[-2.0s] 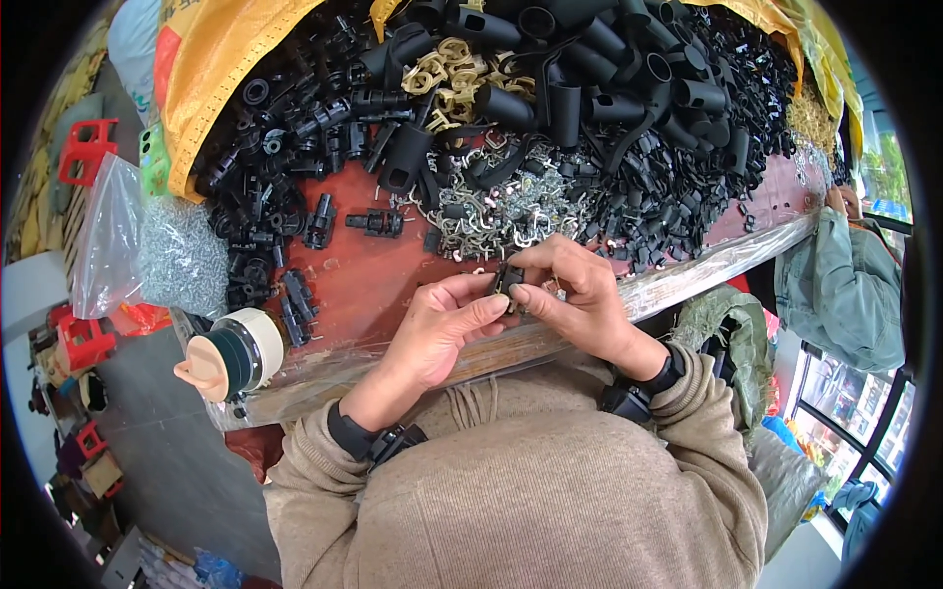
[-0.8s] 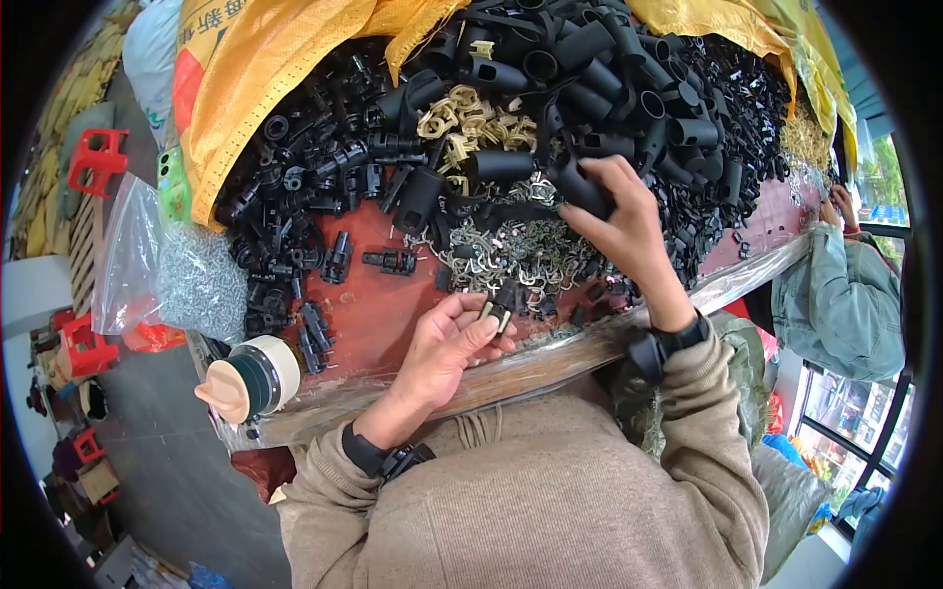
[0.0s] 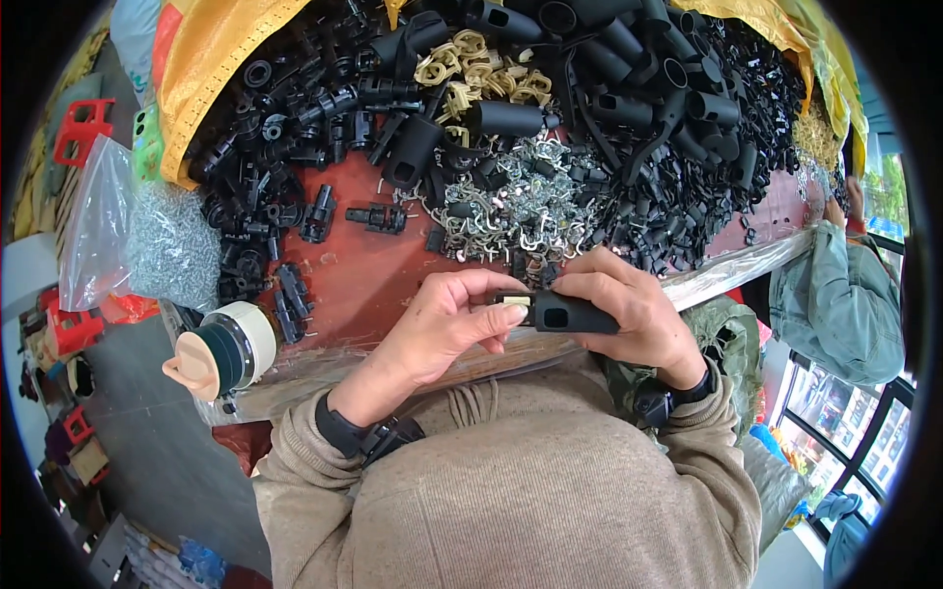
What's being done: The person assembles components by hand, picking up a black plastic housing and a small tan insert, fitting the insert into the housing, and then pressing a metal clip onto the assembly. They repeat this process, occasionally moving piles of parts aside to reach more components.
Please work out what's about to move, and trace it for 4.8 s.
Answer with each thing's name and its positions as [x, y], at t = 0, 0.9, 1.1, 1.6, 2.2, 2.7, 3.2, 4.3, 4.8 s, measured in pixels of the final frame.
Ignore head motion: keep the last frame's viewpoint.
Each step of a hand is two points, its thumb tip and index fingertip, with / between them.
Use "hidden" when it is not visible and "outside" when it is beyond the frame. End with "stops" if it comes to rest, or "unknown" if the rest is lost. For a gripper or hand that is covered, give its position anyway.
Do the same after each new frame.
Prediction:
black tubular housing: [573, 314] [564, 335] [567, 356] [704, 332] [567, 348] [651, 339] hidden hidden hidden
black plastic valve core: [377, 216] [377, 216] [377, 216] [377, 216] [377, 216] hidden hidden [391, 254] [426, 281]
left hand: [521, 310]/[530, 297] [523, 320]/[524, 276] [524, 338]/[527, 282] [468, 273]/[465, 232] [579, 305]/[593, 213] [541, 274]/[544, 204] [417, 195]/[405, 157] [419, 272]/[396, 215] [443, 275]/[431, 259]
right hand: [580, 338]/[559, 285] [558, 374]/[525, 291] [551, 406]/[501, 323] [663, 348]/[686, 284] [531, 381]/[533, 336] [620, 366]/[621, 325] [680, 373]/[673, 317] [519, 276]/[521, 270] [522, 280]/[525, 274]

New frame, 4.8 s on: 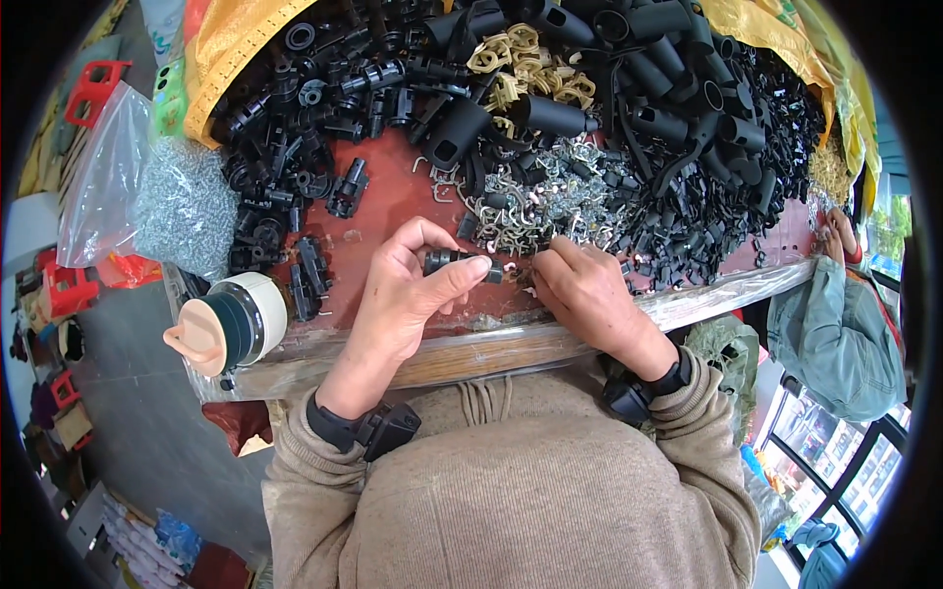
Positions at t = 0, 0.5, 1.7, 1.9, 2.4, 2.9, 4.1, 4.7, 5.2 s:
black plastic valve core: [458, 267] [540, 275] [544, 278] [543, 271] [543, 266] [551, 265] [544, 261] [549, 272] [553, 278]
small metal clip: [533, 271] [552, 290] hidden hidden hidden hidden hidden hidden hidden
small metal clip: hidden hidden hidden [572, 227] [594, 235] [566, 266] [570, 267] [558, 290] [556, 298]
left hand: [475, 262]/[461, 245] [524, 248]/[548, 256] [534, 289]/[550, 281] [528, 280]/[544, 273] [528, 275]/[545, 265] [528, 278]/[553, 264] [522, 279]/[545, 261] [525, 281]/[546, 269] [533, 286]/[552, 278]
right hand: [545, 276]/[549, 270] [560, 295]/[565, 283] [584, 238]/[589, 233] [581, 232]/[583, 225] [604, 245]/[596, 248] [563, 270]/[560, 274] [580, 274]/[577, 280] [568, 284]/[579, 282] [564, 298]/[572, 294]

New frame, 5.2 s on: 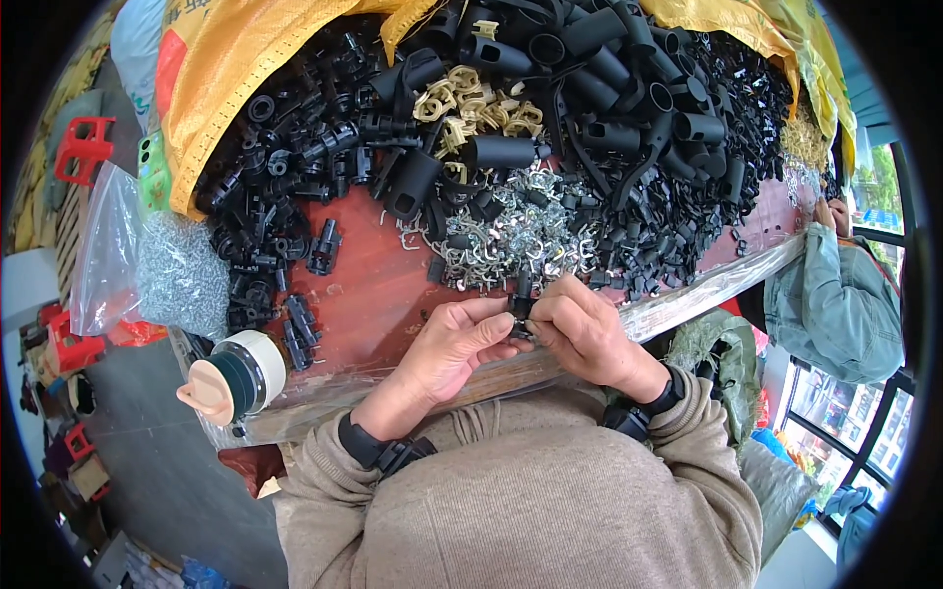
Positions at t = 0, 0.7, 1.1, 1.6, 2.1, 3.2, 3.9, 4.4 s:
tan plastic insert: hidden hidden hidden [527, 147] [598, 229] [522, 316] [507, 311] [502, 311]
black tubular housing: [502, 153] [502, 153] [487, 162] [504, 178] stops
right hand: [535, 324]/[540, 320] [551, 207]/[555, 198] [532, 165]/[524, 145] [537, 152]/[531, 139] [609, 226]/[605, 222] [531, 311]/[540, 305] [553, 292]/[555, 287] [544, 311]/[539, 296]

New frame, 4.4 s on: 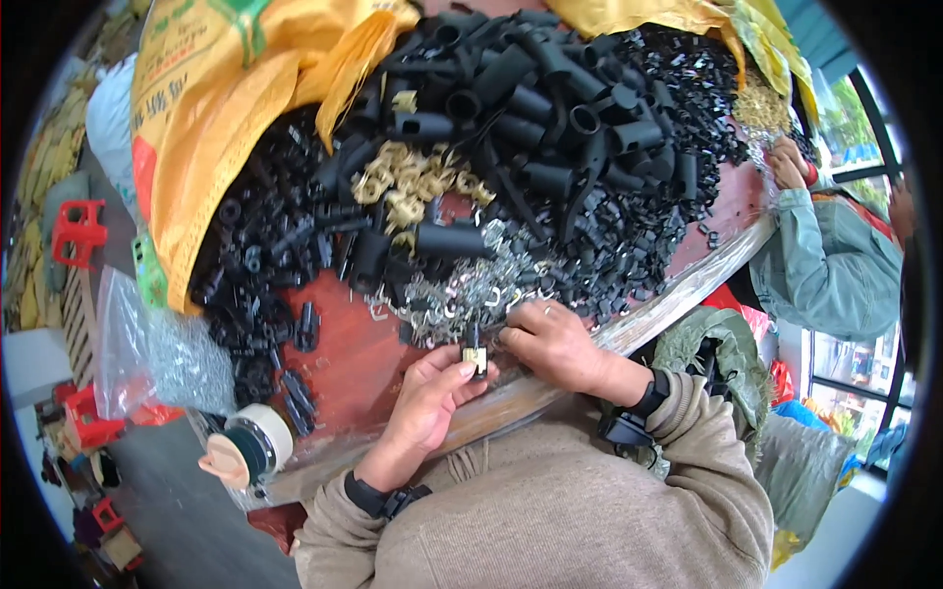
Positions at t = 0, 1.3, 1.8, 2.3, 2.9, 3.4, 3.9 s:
black plastic valve core: [474, 350] [461, 358] [482, 365] [481, 351] [501, 356] [496, 365] [495, 373]
black tubular housing: [637, 137] [637, 137] [637, 137] [623, 143] [555, 347] [543, 363] [536, 376]
left hand: [466, 363]/[479, 352] [444, 355]/[459, 347] [469, 362]/[491, 360] [468, 357]/[479, 345] [491, 359]/[495, 339] [501, 372]/[502, 354] [506, 376]/[508, 364]
right hand: [518, 350]/[510, 337] [485, 374]/[481, 346] [511, 365]/[510, 338] [629, 165]/[634, 128] [562, 377]/[550, 332] [552, 386]/[538, 340] [534, 401]/[526, 360]

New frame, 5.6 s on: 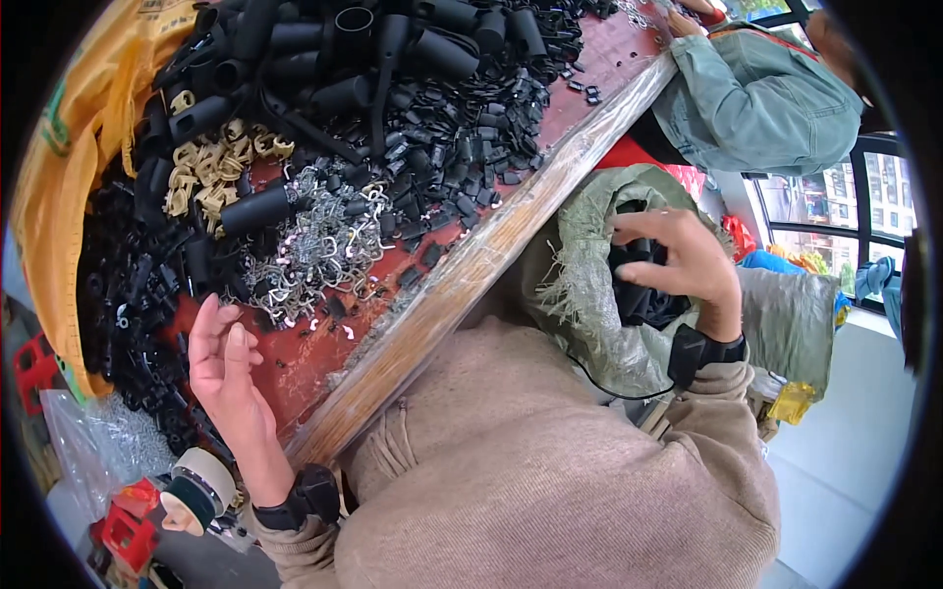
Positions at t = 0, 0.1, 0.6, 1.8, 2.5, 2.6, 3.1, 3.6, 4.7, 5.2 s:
black tubular housing: [199, 259] [199, 259] [215, 294] [274, 152] stops
black plastic valve core: [189, 356] [189, 356] [189, 356] [189, 356] [189, 356] [189, 356] [198, 358] [273, 343] stops
handful of black plastic cores: hidden hidden [145, 265] [145, 265] [145, 265] [145, 265] [145, 265] [131, 267] [158, 307] [270, 375]
left hand: [240, 329]/[214, 295] [234, 316]/[207, 293] [226, 308]/[192, 291] [383, 340]/[373, 322] [357, 324]/[353, 325] [354, 327]/[348, 325] [237, 358]/[205, 343] [132, 275]/[105, 273] [160, 307]/[131, 306] [294, 378]/[270, 356]
right hand: [633, 271]/[630, 222] [586, 302]/[564, 239] [434, 321]/[404, 288] [381, 327]/[371, 309] [368, 318]/[371, 320] [371, 319]/[377, 322] [375, 311]/[388, 311] [385, 317]/[397, 314] [378, 304]/[385, 305] unknown

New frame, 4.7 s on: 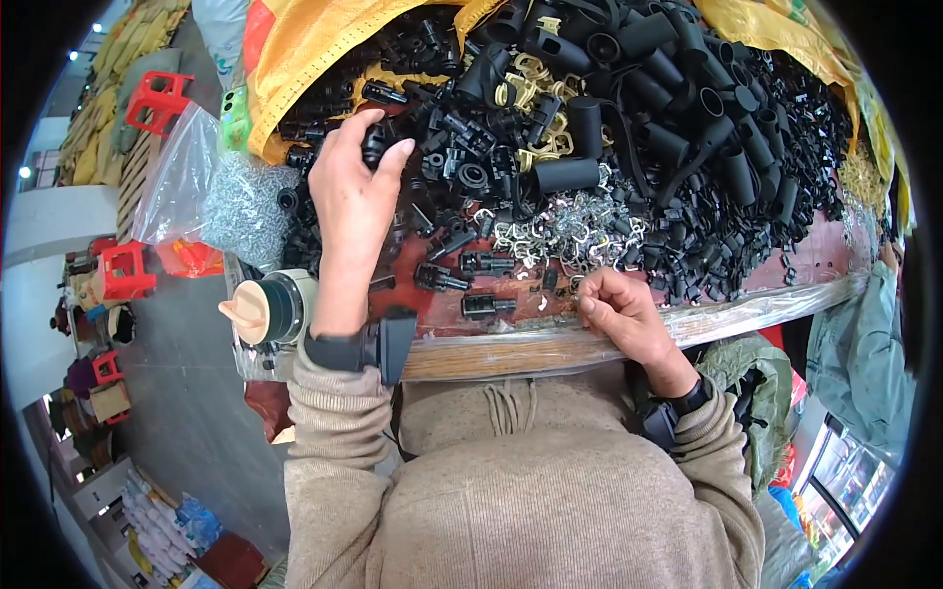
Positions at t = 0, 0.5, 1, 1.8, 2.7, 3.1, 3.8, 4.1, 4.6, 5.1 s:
handful of black plastic cores: [386, 144] [441, 276] [392, 269] stops
black plastic valve core: [488, 306] [488, 306] [479, 288] [573, 301] [572, 305] [560, 296] [551, 280] stops
small metal clip: [581, 299] [582, 295] [584, 291] [580, 325] hidden hidden hidden hidden hidden hidden
small metal clip: hidden hidden hidden hidden hidden hidden [587, 277] [570, 296] [552, 308] hidden
left hand: [410, 148]/[378, 122] [468, 297]/[461, 264] [477, 305]/[478, 265] [555, 284]/[574, 290] [567, 329]/[586, 320] [553, 307]/[570, 300] [540, 298]/[556, 289] [537, 298]/[555, 281] [539, 301]/[553, 279] [547, 307]/[559, 283]

